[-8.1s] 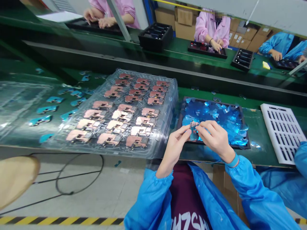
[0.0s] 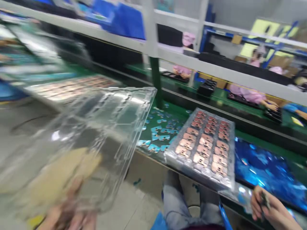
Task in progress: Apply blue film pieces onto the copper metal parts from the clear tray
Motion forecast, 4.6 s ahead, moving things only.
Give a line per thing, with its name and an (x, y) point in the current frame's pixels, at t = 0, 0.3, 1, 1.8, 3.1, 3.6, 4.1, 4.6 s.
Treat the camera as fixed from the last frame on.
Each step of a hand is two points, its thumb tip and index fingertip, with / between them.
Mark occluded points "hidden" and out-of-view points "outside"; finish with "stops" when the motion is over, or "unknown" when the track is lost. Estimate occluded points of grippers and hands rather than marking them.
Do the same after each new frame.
bunch of copper metal parts: hidden hidden (207, 180) (204, 180) (117, 167) (129, 129) (127, 129) (125, 127)
bunch of blue-filmed metal parts: hidden (281, 213) (287, 218) (282, 215) (130, 180) (138, 140) (144, 135) hidden

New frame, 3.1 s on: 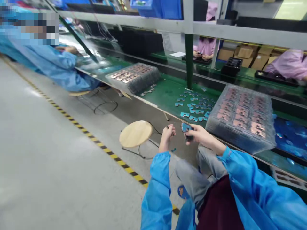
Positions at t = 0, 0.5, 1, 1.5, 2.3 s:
bunch of copper metal parts: (169, 128) (168, 105) (166, 106) (164, 104) hidden
bunch of blue-filmed metal parts: (187, 130) (176, 113) (180, 110) hidden hidden
left hand: (175, 123)/(176, 123) (166, 107)/(170, 103) (165, 108)/(168, 107) (162, 105)/(164, 104) (174, 107)/(180, 106)
right hand: (182, 132)/(186, 132) (178, 115)/(178, 112) (180, 114)/(180, 112) (190, 110)/(190, 109) (181, 110)/(184, 106)

